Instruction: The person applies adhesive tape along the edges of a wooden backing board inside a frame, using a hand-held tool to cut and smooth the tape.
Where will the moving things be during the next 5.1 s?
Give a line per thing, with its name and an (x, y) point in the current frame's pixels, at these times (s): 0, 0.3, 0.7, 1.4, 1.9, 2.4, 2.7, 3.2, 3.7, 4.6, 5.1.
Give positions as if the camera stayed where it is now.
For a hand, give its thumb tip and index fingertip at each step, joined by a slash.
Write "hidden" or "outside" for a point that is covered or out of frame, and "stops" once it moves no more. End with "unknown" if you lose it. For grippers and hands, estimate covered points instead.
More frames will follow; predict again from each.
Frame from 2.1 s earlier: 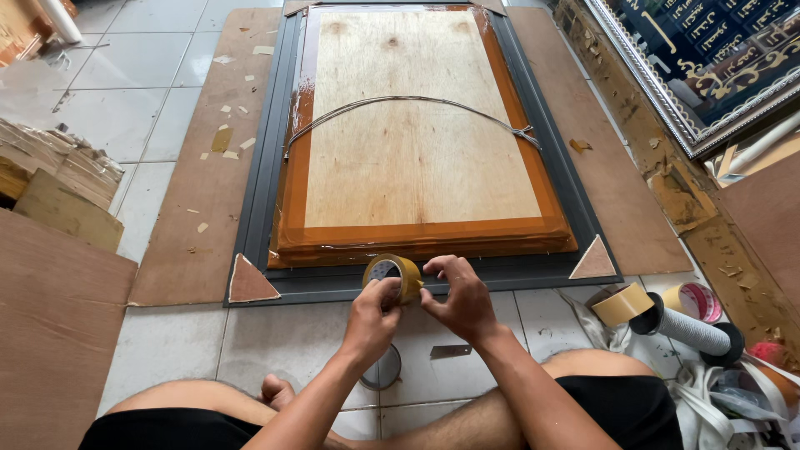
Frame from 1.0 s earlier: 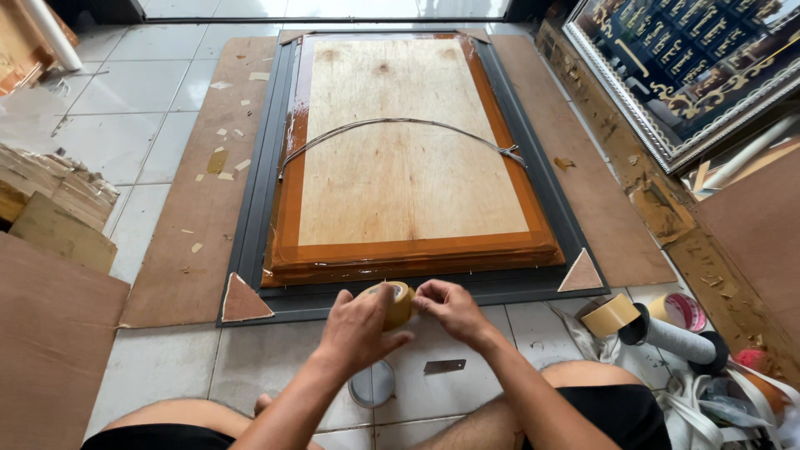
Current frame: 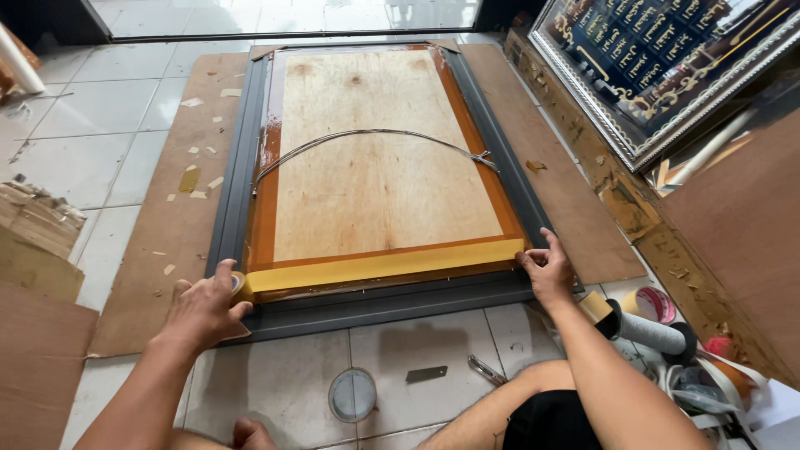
brown packing tape roll: (232, 288) (235, 278) (242, 281) (218, 286) (222, 288) (227, 293) (225, 293) (225, 291) (225, 291) (152, 303) (145, 294)
left hand: (246, 307)/(232, 268) (261, 299)/(243, 264) (269, 303)/(265, 268) (235, 302)/(224, 298) (243, 299)/(230, 293) (252, 303)/(234, 302) (248, 306)/(234, 302) (249, 304)/(232, 304) (246, 306)/(229, 306) (181, 326)/(169, 319) (187, 312)/(179, 302)
right hand: (519, 252)/(538, 232) (529, 247)/(539, 246) (536, 247)/(540, 246) (536, 253)/(547, 238) (532, 255)/(538, 259) (532, 252)/(535, 255) (537, 260)/(539, 262) (533, 251)/(535, 255) (536, 257)/(530, 253) (506, 258)/(508, 232) (260, 294)/(257, 259)

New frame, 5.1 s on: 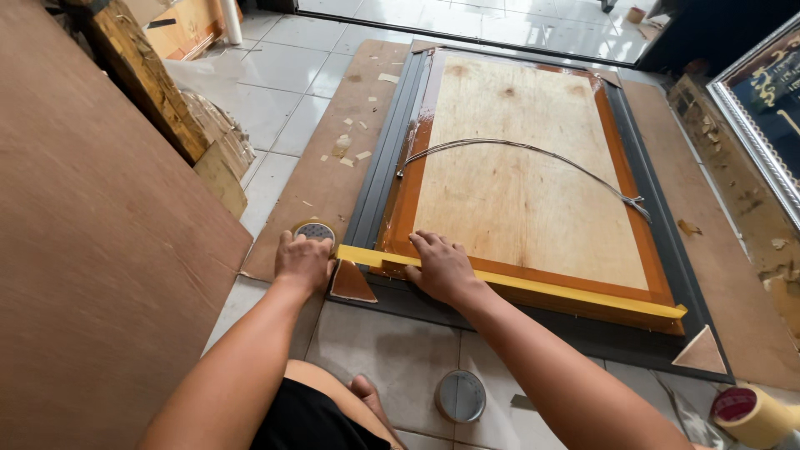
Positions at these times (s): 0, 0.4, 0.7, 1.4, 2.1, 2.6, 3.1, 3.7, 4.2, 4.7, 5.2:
brown packing tape roll: (314, 238) (310, 235) (313, 234) (317, 248) (310, 248) (308, 247) (323, 246) (322, 248) (319, 244) (318, 249) (282, 277)
metal cutter blade: (521, 402) (521, 402) (521, 402) (521, 402) (516, 368) (390, 285) (375, 281) (370, 273) (370, 267) (371, 260) (386, 298)
left hand: (333, 264)/(327, 253) (333, 259)/(325, 251) (332, 256)/(326, 250) (388, 287)/(386, 261) (364, 249)/(361, 235) (339, 261)/(341, 223) (339, 261)/(327, 225) (343, 266)/(316, 227) (336, 260)/(322, 232) (332, 267)/(325, 242) (324, 285)/(323, 246)
right hand: (406, 269)/(409, 237) (387, 273)/(403, 251) (374, 262)/(400, 243) (480, 344)/(484, 323) (539, 403)/(533, 401) (389, 268)/(395, 273) (375, 279)/(377, 282) (371, 276)/(373, 280) (370, 267)/(370, 272) (370, 262)/(371, 263) (387, 293)/(386, 290)

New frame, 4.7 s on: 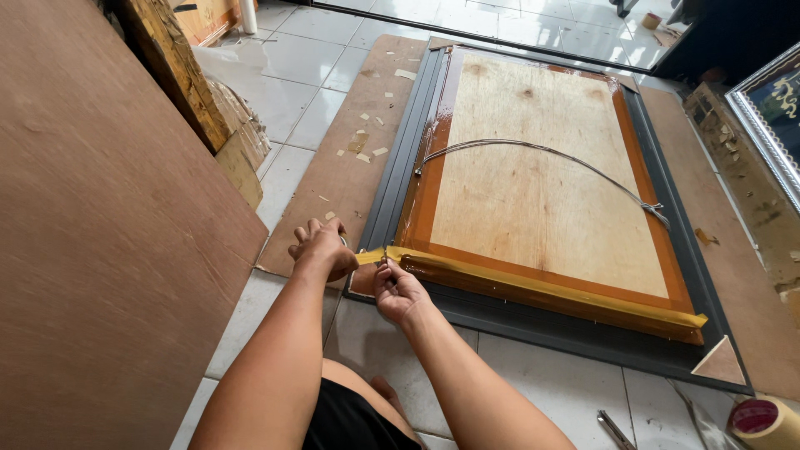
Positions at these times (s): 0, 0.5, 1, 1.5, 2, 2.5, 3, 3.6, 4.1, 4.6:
brown packing tape roll: (335, 244) (297, 270) stops
metal cutter blade: (385, 256) (401, 296) (409, 316) (414, 304) (422, 298) stops
left hand: (349, 263)/(342, 237) (340, 280)/(340, 241) (381, 267)/(383, 261) (382, 262)/(382, 261) (381, 262)/(382, 260) (380, 263)/(382, 263) (385, 256)/(385, 256) (395, 251)/(395, 253) (391, 261)/(401, 256) (398, 273)/(407, 259)
right hand: (385, 259)/(385, 259) (404, 291)/(402, 288) (416, 313)/(410, 311) (418, 282)/(421, 282) (405, 253)/(406, 254) (405, 258)/(403, 257) (402, 247)/(403, 248) (405, 260)/(407, 261) (407, 258)/(407, 261) (460, 270)/(442, 254)

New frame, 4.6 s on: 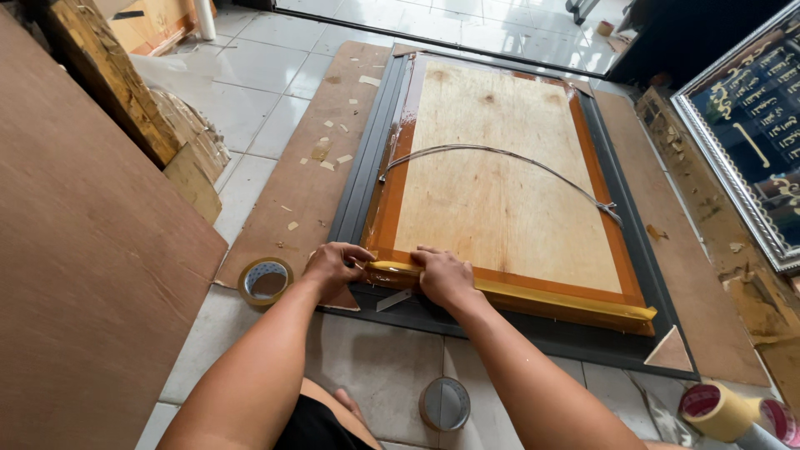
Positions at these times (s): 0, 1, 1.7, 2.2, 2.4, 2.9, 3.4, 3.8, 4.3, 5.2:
white cloth rag: (664, 419) (664, 419) (664, 419) (664, 419) (664, 419) (664, 419) (664, 419) (674, 423) (578, 343) (634, 320)
left hand: (365, 276)/(373, 261) (373, 265)/(374, 269) (378, 266)/(377, 251) (374, 266)/(377, 247) (368, 264)/(374, 256) (376, 260)/(372, 259) (380, 252)/(380, 231) (640, 391)/(644, 355) (548, 355)/(525, 304) (431, 305)/(426, 279)
right hand: (426, 270)/(409, 255) (435, 274)/(416, 258) (647, 318)/(642, 302) (643, 314)/(648, 303) (648, 313)/(649, 308) (646, 306)/(649, 307) (680, 326)/(676, 320) (687, 426)/(680, 424) (586, 323)/(593, 311) (627, 338)/(641, 305)

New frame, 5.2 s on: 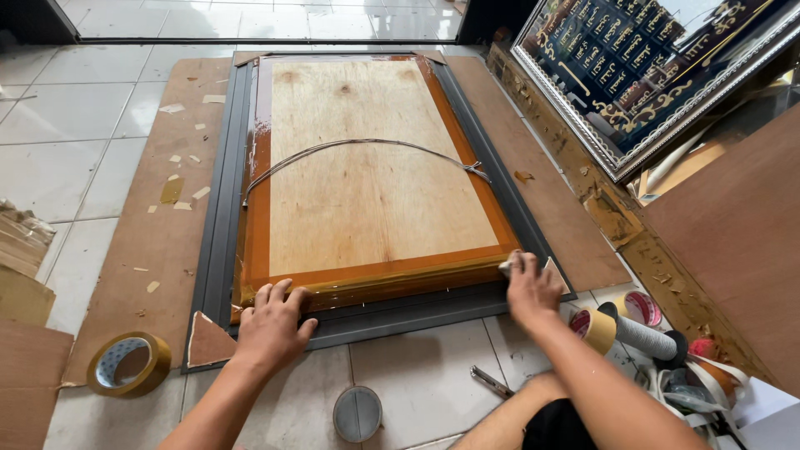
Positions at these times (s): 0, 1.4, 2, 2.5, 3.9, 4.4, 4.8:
brown packing tape roll: (129, 364) (129, 364) (129, 364) (126, 363) (365, 346) (371, 330) (368, 332)
white cloth rag: (514, 265) (519, 261) (299, 287) (310, 290) (385, 428) stops
left hand: (314, 323)/(304, 298) (249, 325)/(239, 294) (232, 327)/(245, 301) (162, 354)/(147, 347) (369, 382)/(376, 364) (384, 364)/(380, 365) (378, 363)/(378, 363)
right hand: (512, 284)/(516, 250) (525, 291)/(502, 256) (298, 326)/(260, 305) (304, 320)/(270, 298) (389, 373)/(397, 351) (391, 353)/(410, 342) (384, 357)/(411, 359)

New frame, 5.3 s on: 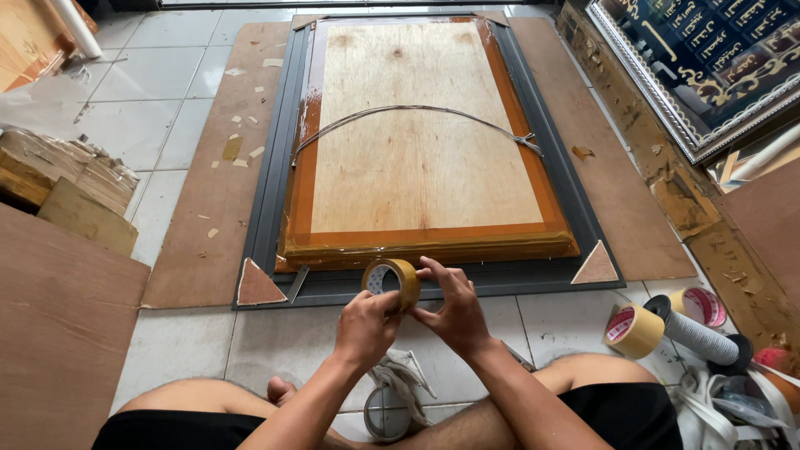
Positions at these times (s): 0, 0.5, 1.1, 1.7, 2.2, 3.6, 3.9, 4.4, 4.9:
brown packing tape roll: (390, 285) (393, 287) (398, 286) (388, 280) (398, 287) (268, 227) (277, 219) (288, 218) (289, 220)
left hand: (397, 314)/(396, 316) (395, 319)/(400, 314) (401, 322)/(408, 314) (394, 312)/(400, 306) (405, 306)/(397, 303) (279, 214)/(233, 215) (298, 214)/(252, 203) (310, 215)/(266, 200) (307, 215)/(264, 206)
right hand: (409, 307)/(422, 257) (425, 291)/(427, 255) (431, 291)/(432, 279) (412, 290)/(420, 268) (425, 286)/(428, 270) (565, 210)/(569, 211) (562, 217)/(569, 218) (571, 217)/(575, 223) (575, 217)/(578, 226)

